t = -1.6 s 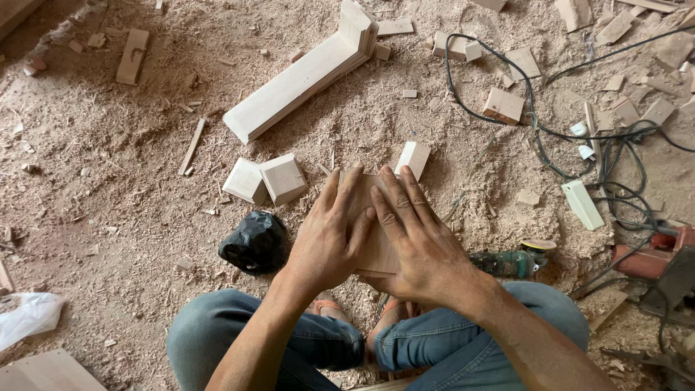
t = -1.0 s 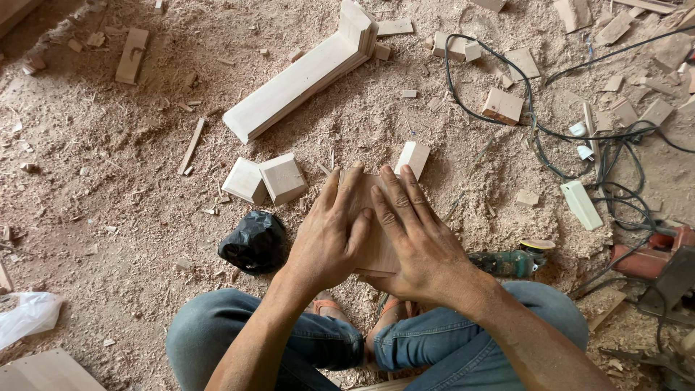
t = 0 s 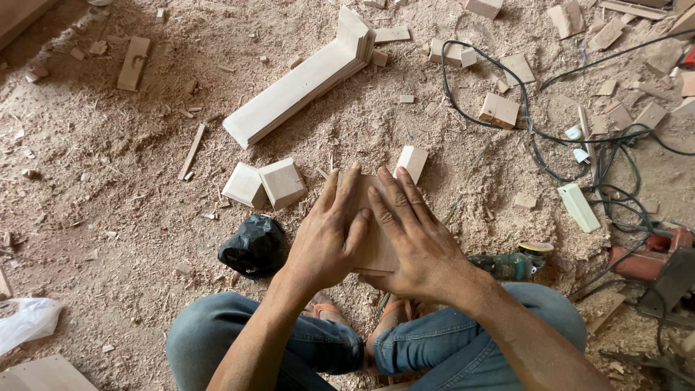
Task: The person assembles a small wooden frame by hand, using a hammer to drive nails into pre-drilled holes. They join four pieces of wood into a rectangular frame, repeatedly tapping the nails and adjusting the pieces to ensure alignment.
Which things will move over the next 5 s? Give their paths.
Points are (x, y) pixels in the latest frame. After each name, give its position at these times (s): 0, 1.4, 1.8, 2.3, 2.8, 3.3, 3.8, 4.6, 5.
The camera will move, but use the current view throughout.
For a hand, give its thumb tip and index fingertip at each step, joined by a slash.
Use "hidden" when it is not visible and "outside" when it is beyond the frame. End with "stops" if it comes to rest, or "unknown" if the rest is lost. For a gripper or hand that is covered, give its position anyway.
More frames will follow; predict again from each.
rectangular wooden frame with plywood end: (370, 224) (362, 212) stops
wooden-handled hammer: hidden hidden hidden (464, 291) (465, 308) (513, 347) (591, 317) (510, 269) (470, 273)
left hand: (366, 213)/(353, 167) (228, 225)/(224, 237) (241, 260)/(236, 260) (254, 260)/(245, 257) (243, 267)/(235, 266) (242, 259)/(235, 260) (210, 245)/(206, 252) (276, 229)/(280, 233) (360, 237)/(360, 232)
right hand: (363, 285)/(377, 190) (376, 288)/(377, 222) (499, 250)/(509, 235) (455, 315)/(459, 306) (475, 325)/(477, 321) (528, 374)/(518, 362) (585, 344)/(586, 344) (503, 303)/(489, 284) (468, 313)/(454, 293)

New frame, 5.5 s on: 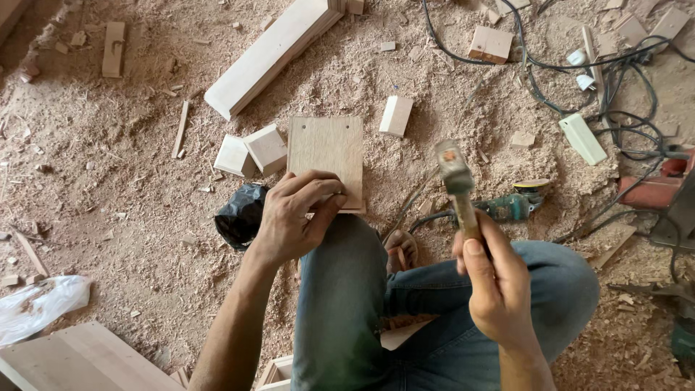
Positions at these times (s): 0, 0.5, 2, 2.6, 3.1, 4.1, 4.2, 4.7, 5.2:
rectangular wooden frame with plywood end: (326, 159) (326, 159) (326, 159) (326, 159) (326, 159) (326, 159) (326, 159) (343, 170) (345, 175)
wooden-handled hammer: (463, 201) (414, 211) (413, 229) (407, 235) (412, 226) (368, 184) (402, 156) (375, 191) (438, 174)
left hand: (340, 196)/(340, 190) (343, 199)/(343, 192) (270, 233)/(272, 226) (278, 213)/(281, 196) (298, 205)/(297, 196) (298, 207)/(283, 178) (314, 205)/(275, 144) (337, 224)/(372, 135) (320, 229)/(357, 143)
right hand: (472, 244)/(467, 211) (414, 242)/(430, 191) (410, 264)/(420, 222) (407, 269)/(416, 229) (411, 264)/(415, 221) (372, 216)/(376, 170) (393, 188)/(391, 169) (380, 220)/(372, 191) (434, 200)/(448, 170)

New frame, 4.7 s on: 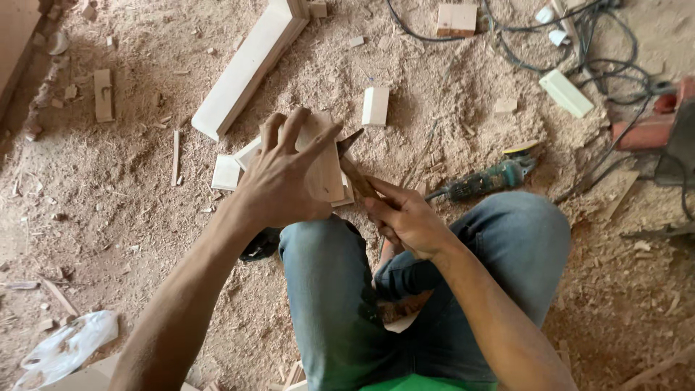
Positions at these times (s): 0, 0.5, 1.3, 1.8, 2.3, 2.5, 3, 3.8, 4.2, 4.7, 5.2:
rectangular wooden frame with plywood end: (321, 163) (328, 166) (323, 167) (320, 164) (317, 166) (308, 167) (300, 171) (315, 168) (304, 177) (305, 168) (304, 170)
wooden-handled hammer: (358, 179) (412, 149) (361, 220) (365, 219) (376, 202) (376, 196) (364, 195) (374, 218) (348, 206) (351, 204) (349, 213)
left hand: (324, 214)/(341, 124) (309, 222)/(329, 135) (303, 223)/(327, 140) (311, 218)/(332, 146) (320, 215)/(332, 155) (324, 217)/(340, 152) (326, 220)/(332, 165) (316, 222)/(344, 168) (330, 227)/(342, 181) (333, 218)/(340, 178) (326, 222)/(336, 158)
right hand: (366, 204)/(357, 179) (410, 174)/(420, 145) (358, 254)/(365, 219) (361, 253)/(370, 215) (376, 239)/(378, 198) (387, 235)/(387, 191) (384, 238)/(379, 186) (375, 254)/(387, 217) (378, 241)/(356, 198) (383, 232)/(351, 206) (379, 245)/(356, 208)

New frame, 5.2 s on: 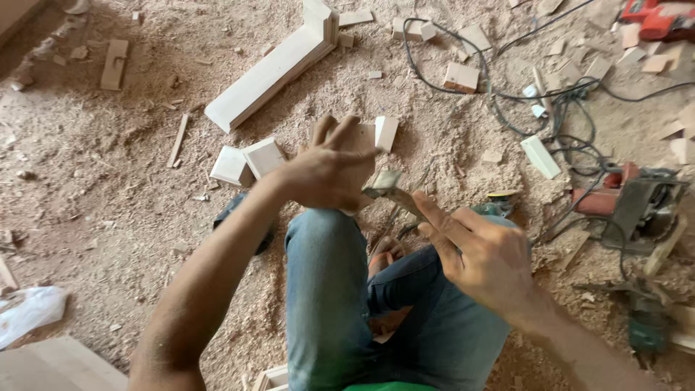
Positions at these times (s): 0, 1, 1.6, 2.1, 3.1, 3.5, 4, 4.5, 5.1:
rectangular wooden frame with plywood end: (350, 161) (353, 163) (357, 164) (356, 166) (382, 170) (380, 166) (372, 161) (333, 149) (333, 161)
wooden-handled hammer: (404, 200) (406, 171) (452, 168) (370, 196) (441, 202) (474, 193) (466, 180) (485, 164) (584, 205)
small metal nail: hidden (379, 191) (383, 193) hidden hidden hidden hidden (359, 173) (359, 187)
left hand: (359, 213)/(377, 158) (337, 161)/(341, 169) (339, 165)/(348, 167) (340, 162)/(348, 164) (396, 155)/(401, 174) (428, 153)/(436, 175) (408, 153)/(422, 166) (311, 130)/(326, 150) (314, 140)/(326, 164)
right hand: (422, 234)/(417, 194) (405, 199)/(418, 164) (438, 195)/(440, 159) (407, 216)/(382, 192) (447, 234)/(454, 196) (469, 220)/(489, 188) (461, 209)/(480, 180) (446, 218)/(450, 187) (428, 215)/(425, 193)

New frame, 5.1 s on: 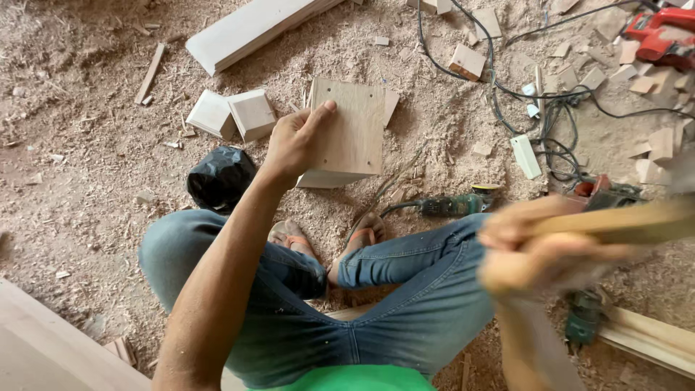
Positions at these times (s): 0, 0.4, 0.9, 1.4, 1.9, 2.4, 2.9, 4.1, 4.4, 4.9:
rectangular wooden frame with plywood end: (344, 133) (344, 140) (343, 141) (292, 144) (279, 137) (342, 149) (357, 135) (363, 142) (364, 142) (394, 146)
wooden-handled hammer: (619, 223) (445, 203) (417, 192) (445, 142) (423, 155) (425, 159) (425, 197) (397, 173) (387, 175) (487, 185)
left hand: (328, 106)/(334, 133) (326, 116)/(330, 139) (330, 121)/(332, 141) (227, 104)/(239, 130) (190, 83)/(207, 117) (325, 112)/(316, 140) (339, 104)/(336, 144) (342, 104)/(341, 145) (353, 103)/(351, 143) (467, 115)/(438, 157)
right hand: (453, 208)/(453, 186) (439, 216)/(454, 190) (428, 227)/(436, 195) (444, 180)/(455, 146) (431, 188)/(434, 157) (431, 187)/(441, 153) (406, 201)/(397, 173) (414, 204)/(400, 166) (405, 208)/(395, 171) (482, 223)/(501, 189)

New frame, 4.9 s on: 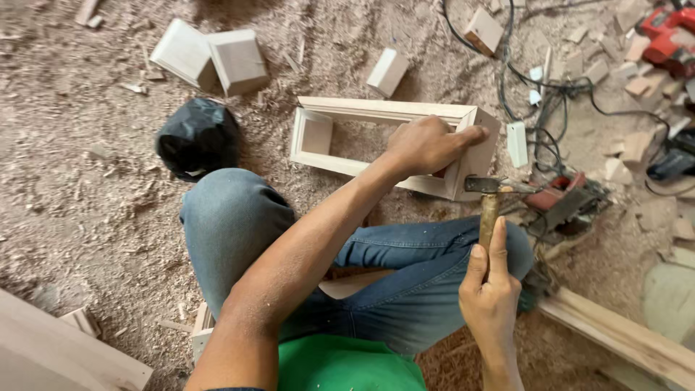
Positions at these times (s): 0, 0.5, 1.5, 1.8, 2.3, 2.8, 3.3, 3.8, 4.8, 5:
rectangular wooden frame with plywood end: (396, 147) (393, 147) (386, 154) (382, 150) (389, 148) (393, 145) (408, 144) (379, 135) (379, 127) (381, 126)
wooden-handled hammer: (490, 212) (484, 213) (474, 224) (478, 221) (500, 219) (508, 210) (511, 210) (463, 209) (686, 295) (451, 196)
left hand: (485, 133)/(440, 168) (472, 133)/(438, 164) (446, 136)/(431, 160) (456, 144)/(450, 151) (494, 141)/(463, 169) (509, 150)/(471, 165) (513, 143)/(484, 163) (447, 127)/(424, 161) (372, 107)/(369, 134) (378, 111)/(379, 132)
right hand: (478, 250)/(502, 218) (466, 246)/(492, 217) (456, 255)/(477, 223) (462, 254)/(491, 225) (474, 247)/(511, 225) (483, 241)/(518, 217) (493, 235)/(527, 214) (441, 245)/(474, 216) (503, 244)/(527, 210) (442, 233)/(465, 199)

